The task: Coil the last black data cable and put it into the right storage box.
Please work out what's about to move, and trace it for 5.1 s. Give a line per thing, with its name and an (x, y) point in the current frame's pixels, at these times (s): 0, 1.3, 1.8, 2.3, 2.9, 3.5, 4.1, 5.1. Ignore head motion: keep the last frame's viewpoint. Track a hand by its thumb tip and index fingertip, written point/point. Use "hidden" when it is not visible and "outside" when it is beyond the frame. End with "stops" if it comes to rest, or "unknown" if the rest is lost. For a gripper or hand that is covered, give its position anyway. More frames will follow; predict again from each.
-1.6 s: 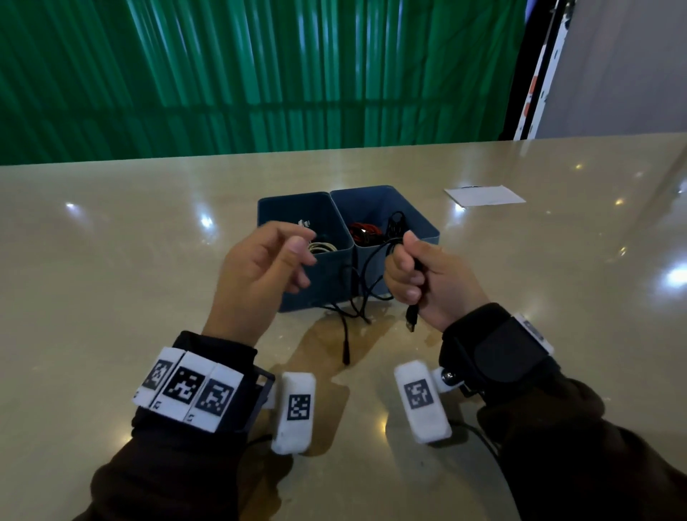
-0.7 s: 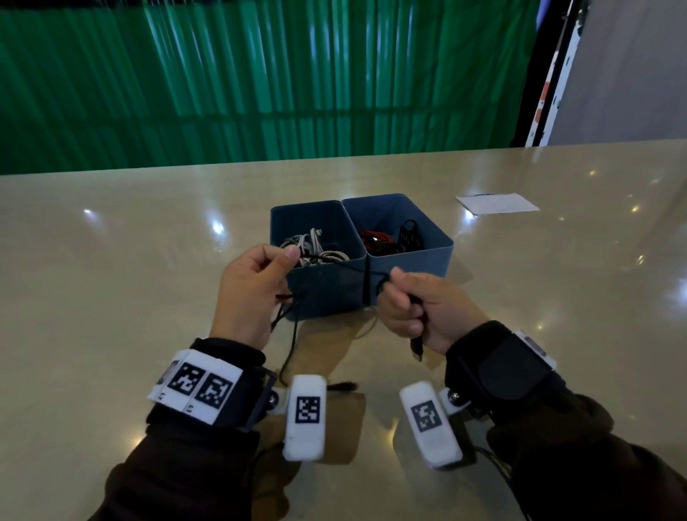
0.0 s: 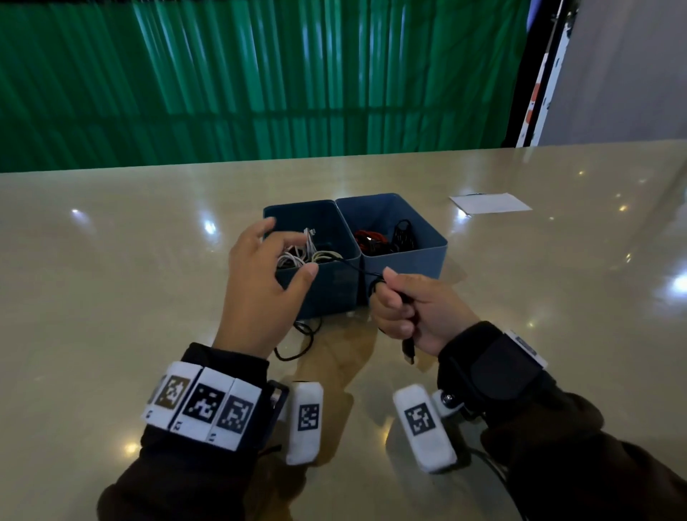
black USB data cable: (349, 266) (367, 329) (373, 307) (384, 305) (373, 297) (378, 309) (376, 308) (389, 332)
left hand: (309, 259)/(309, 234) (369, 305)/(360, 318) (350, 287)/(360, 298) (376, 326)/(376, 332) (356, 303)/(370, 309) (380, 340)/(371, 348) (349, 292)/(365, 304) (371, 329)/(364, 334)
right hand: (381, 268)/(397, 304) (373, 282)/(366, 320) (375, 275)/(377, 323) (380, 275)/(368, 298) (397, 254)/(394, 293) (363, 303)/(368, 322) (384, 259)/(399, 308) (358, 297)/(378, 356)

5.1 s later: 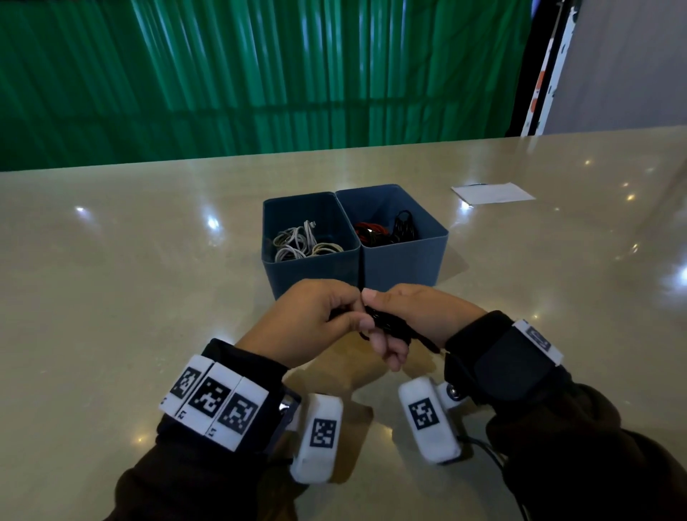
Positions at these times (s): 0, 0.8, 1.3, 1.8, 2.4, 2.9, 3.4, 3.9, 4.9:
black USB data cable: (389, 323) (379, 318) (388, 312) (384, 304) (380, 305) (359, 284) (359, 292) stops
left hand: (371, 320)/(363, 326) (373, 300)/(345, 316) (371, 282)/(381, 296) (358, 289)/(378, 266) (374, 300)/(386, 303) (347, 276)/(362, 272) (356, 297)/(364, 292) (356, 291)/(362, 282) (354, 289)/(365, 309)
right hand: (357, 289)/(377, 347) (363, 268)/(368, 307) (375, 255)/(378, 293) (380, 239)/(372, 293) (379, 245)/(377, 286) (357, 278)/(352, 258) (361, 284)/(351, 277) (359, 289)/(346, 278) (366, 283)/(355, 269)

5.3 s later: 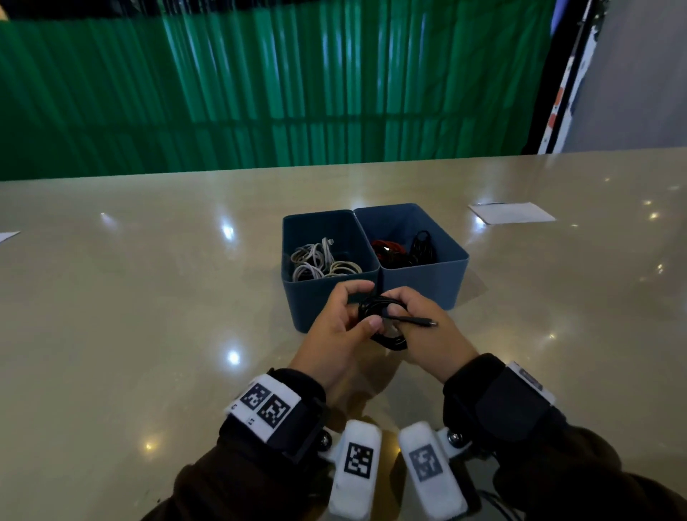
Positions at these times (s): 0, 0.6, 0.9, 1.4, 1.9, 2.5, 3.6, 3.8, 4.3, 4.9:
black USB data cable: (385, 320) (369, 329) (366, 326) (352, 326) (349, 323) (337, 327) (359, 316) (365, 316) (378, 309) (374, 312)
left hand: (378, 318)/(378, 292) (351, 294)/(371, 304) (341, 287)/(371, 297) (324, 281)/(351, 295) (321, 276)/(349, 293) (331, 280)/(344, 305) (349, 288)/(356, 290) (351, 292)/(354, 292) (354, 292)/(378, 292) (348, 287)/(379, 288)
right hand: (387, 306)/(376, 306) (367, 311)/(362, 320) (362, 309)/(364, 324) (372, 326)/(376, 335) (374, 318)/(371, 319) (404, 297)/(394, 305) (354, 317)/(359, 318) (365, 317)/(365, 320) (391, 298)/(380, 281) (384, 301)/(380, 289)

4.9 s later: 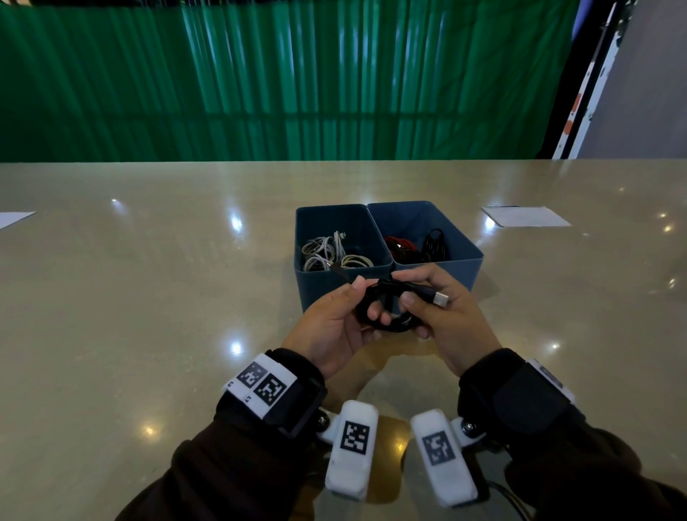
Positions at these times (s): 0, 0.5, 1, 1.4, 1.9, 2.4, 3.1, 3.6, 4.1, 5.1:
black USB data cable: (388, 304) (378, 309) (375, 318) (372, 316) (349, 308) (363, 310) (369, 316) (353, 308) (368, 314) (394, 312)
left hand: (362, 278)/(393, 281) (363, 280)/(379, 278) (378, 290)/(381, 285) (372, 284)/(376, 282) (349, 273)/(351, 277) (367, 282)/(368, 283) (367, 281)/(370, 288) (345, 271)/(350, 276) (371, 281)/(374, 286) (397, 319)/(397, 283)
right hand: (398, 294)/(394, 281) (393, 296)/(389, 287) (378, 316)/(361, 313) (377, 313)/(368, 313) (396, 296)/(395, 308) (401, 296)/(402, 316) (398, 287)/(385, 300) (371, 314)/(382, 331) (371, 308)/(389, 322) (391, 304)/(393, 272)

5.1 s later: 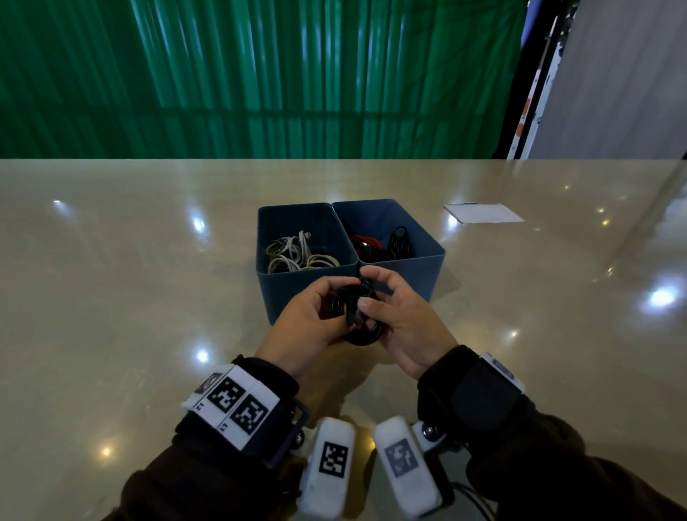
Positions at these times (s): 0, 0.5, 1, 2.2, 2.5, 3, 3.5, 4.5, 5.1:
black USB data cable: (360, 313) (364, 317) (344, 315) (339, 309) (347, 303) (338, 311) (331, 329) (347, 321) (346, 324)
left hand: (363, 320)/(362, 283) (358, 307)/(367, 290) (337, 289)/(348, 283) (333, 283)/(351, 278) (338, 293)/(345, 272) (326, 289)/(336, 284) (329, 287)/(326, 307) (227, 249)/(266, 262) (227, 252)/(265, 262)
right hand: (356, 304)/(358, 271) (361, 314)/(361, 289) (355, 294)/(351, 287) (349, 302)/(353, 310) (361, 292)/(357, 296) (354, 298)/(345, 300) (344, 314)/(333, 301) (356, 305)/(350, 292) (356, 306)/(347, 295)

